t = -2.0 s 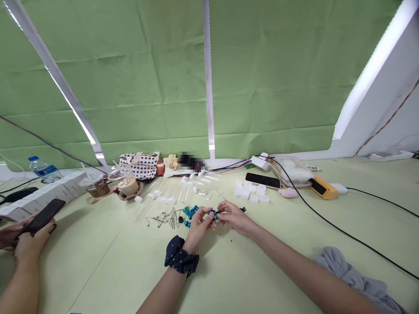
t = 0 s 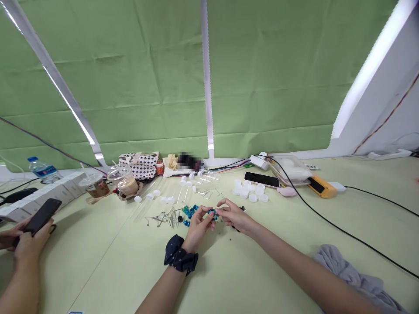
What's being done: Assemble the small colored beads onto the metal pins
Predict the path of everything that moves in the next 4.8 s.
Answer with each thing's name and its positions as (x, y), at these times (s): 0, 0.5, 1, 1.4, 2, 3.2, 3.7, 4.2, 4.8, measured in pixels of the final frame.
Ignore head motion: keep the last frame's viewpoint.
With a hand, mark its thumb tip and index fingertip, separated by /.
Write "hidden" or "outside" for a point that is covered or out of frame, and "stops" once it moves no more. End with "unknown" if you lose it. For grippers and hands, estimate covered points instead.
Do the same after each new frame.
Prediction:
blue bead: (214, 215) (202, 209) hidden hidden hidden hidden hidden hidden hidden
short silver pin: (219, 208) (226, 201) hidden hidden hidden hidden hidden hidden hidden
left hand: (215, 214)/(213, 212) (206, 209)/(204, 207) (204, 214)/(207, 213) (202, 214)/(204, 208) (202, 213)/(204, 211) unknown
right hand: (216, 210)/(219, 209) (225, 203)/(227, 205) (224, 210)/(231, 210) (230, 215)/(232, 212) (231, 212)/(229, 209) (288, 221)/(286, 208) unknown

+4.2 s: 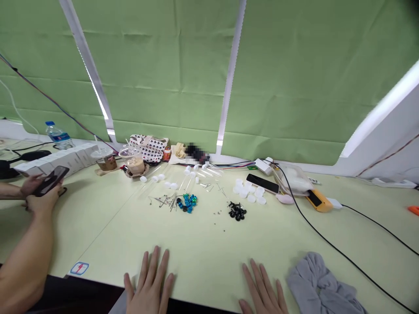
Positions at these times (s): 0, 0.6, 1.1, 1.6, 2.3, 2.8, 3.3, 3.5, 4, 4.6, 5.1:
left hand: (168, 275)/(168, 250) (195, 266)/(195, 240) (197, 268)/(196, 241) (178, 219)/(181, 201) (191, 185)/(185, 183) (188, 185)/(182, 182) (179, 194)/(181, 192) (182, 194)/(186, 192) (197, 193)/(194, 192) (176, 198)/(179, 196) (177, 202)/(177, 204)
right hand: (242, 295)/(246, 266) (236, 272)/(238, 245) (237, 273)/(239, 247) (248, 280)/(239, 250) (233, 248)/(237, 239) (228, 229)/(232, 224) (230, 221)/(233, 223) stops

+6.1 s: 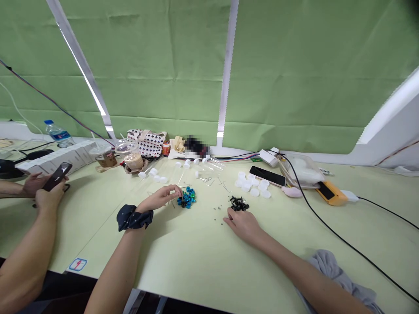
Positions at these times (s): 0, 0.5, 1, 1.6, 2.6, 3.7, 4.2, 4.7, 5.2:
round black bead: hidden hidden (180, 201) (182, 203) (182, 202) (188, 198) (189, 198) (195, 195) (210, 199)
short silver pin: hidden hidden hidden (228, 191) (225, 207) (222, 204) (222, 204) (222, 205) (220, 200)
left hand: (179, 194)/(182, 197) (180, 195)/(182, 199) (183, 206)/(182, 201) (183, 207)/(185, 201) (184, 207)/(186, 202) (189, 201)/(191, 197) (191, 201)/(193, 198) (196, 199)/(196, 194) (212, 203)/(214, 197)
right hand: (227, 218)/(231, 220) (227, 219)/(231, 219) (224, 219)/(224, 220) (230, 191)/(231, 192) (229, 211)/(223, 207) (228, 210)/(220, 205) (228, 210)/(220, 206) (228, 210)/(220, 207) (225, 204)/(216, 197)

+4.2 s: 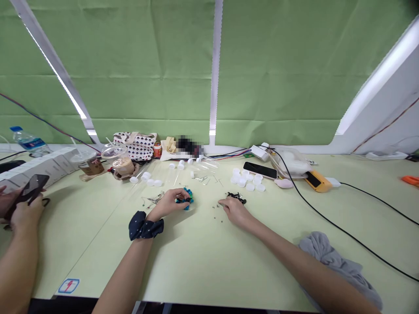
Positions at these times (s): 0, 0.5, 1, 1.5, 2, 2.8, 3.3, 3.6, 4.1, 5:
round black bead: (187, 200) (193, 196) (209, 198) (211, 199) (211, 200) (212, 201) (213, 202) stops
left hand: (189, 203)/(191, 199) (194, 200)/(194, 195) (211, 202)/(212, 196) (215, 205)/(211, 199) (216, 206)/(210, 200) (216, 207)/(211, 201) (218, 208)/(210, 203) stops
right hand: (226, 207)/(218, 204) (226, 207)/(218, 205) (224, 202)/(215, 196) (224, 203)/(214, 196) (223, 203)/(213, 198) (223, 204)/(213, 199) (223, 203)/(218, 204) (225, 202)/(221, 206) (226, 202)/(222, 206) (224, 200)/(223, 208)

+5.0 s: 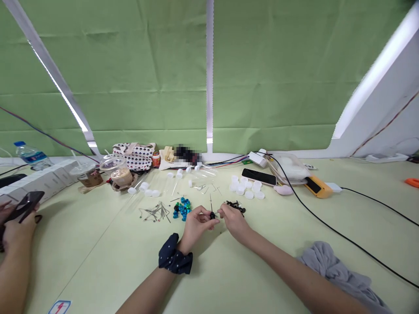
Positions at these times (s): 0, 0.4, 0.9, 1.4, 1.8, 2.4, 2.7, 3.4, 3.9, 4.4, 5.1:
round black bead: (212, 215) (213, 216) (214, 217) (215, 217) (216, 218) (214, 217) (213, 216) (210, 217) (199, 215) (190, 229) (196, 209)
thin metal pin: (211, 207) (212, 207) (212, 207) (214, 207) (214, 208) (213, 207) (212, 207) (213, 209) (201, 208) hidden hidden
left hand: (218, 222)/(209, 217) (219, 222)/(210, 217) (220, 224)/(211, 218) (221, 224)/(212, 218) (222, 225)/(212, 220) (219, 223)/(211, 219) (219, 222)/(210, 218) (215, 221)/(210, 219) (201, 218)/(203, 216) (192, 237)/(193, 231) (201, 212)/(200, 209)
right hand: (222, 210)/(222, 218) (222, 213)/(218, 216) (222, 213)/(218, 218) (223, 214)/(220, 217) (223, 212)/(221, 219) (221, 214)/(218, 219) (220, 214)/(217, 217) (222, 219)/(218, 225) (222, 218)/(219, 222) (221, 218)/(220, 221) (235, 198)/(234, 199)

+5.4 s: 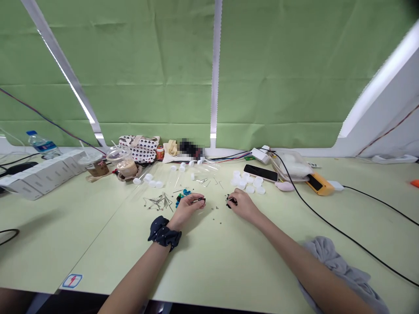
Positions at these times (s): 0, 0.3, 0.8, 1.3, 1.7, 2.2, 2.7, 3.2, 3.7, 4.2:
round black bead: (202, 200) (204, 201) (210, 204) (210, 203) (211, 204) (210, 203) (211, 205) (214, 208) (214, 207) (212, 205)
small black bead piece: hidden (229, 201) (217, 203) (215, 202) (215, 205) (215, 204) (217, 206) (219, 209) (219, 208) (217, 206)
left hand: (204, 202)/(204, 198) (206, 204)/(206, 198) (210, 209)/(210, 203) (211, 207)/(211, 203) (212, 209)/(211, 203) (211, 208)/(210, 203) (213, 211)/(211, 204) (215, 215)/(214, 207) (214, 212)/(213, 205) (212, 210)/(211, 204)
right hand: (229, 201)/(229, 201) (229, 201)/(227, 204) (220, 200)/(220, 202) (217, 205)/(216, 201) (218, 202)/(216, 202) (217, 205)/(216, 202) (220, 199)/(218, 205) (218, 199)/(219, 210) (221, 197)/(219, 213) (219, 200)/(217, 207)

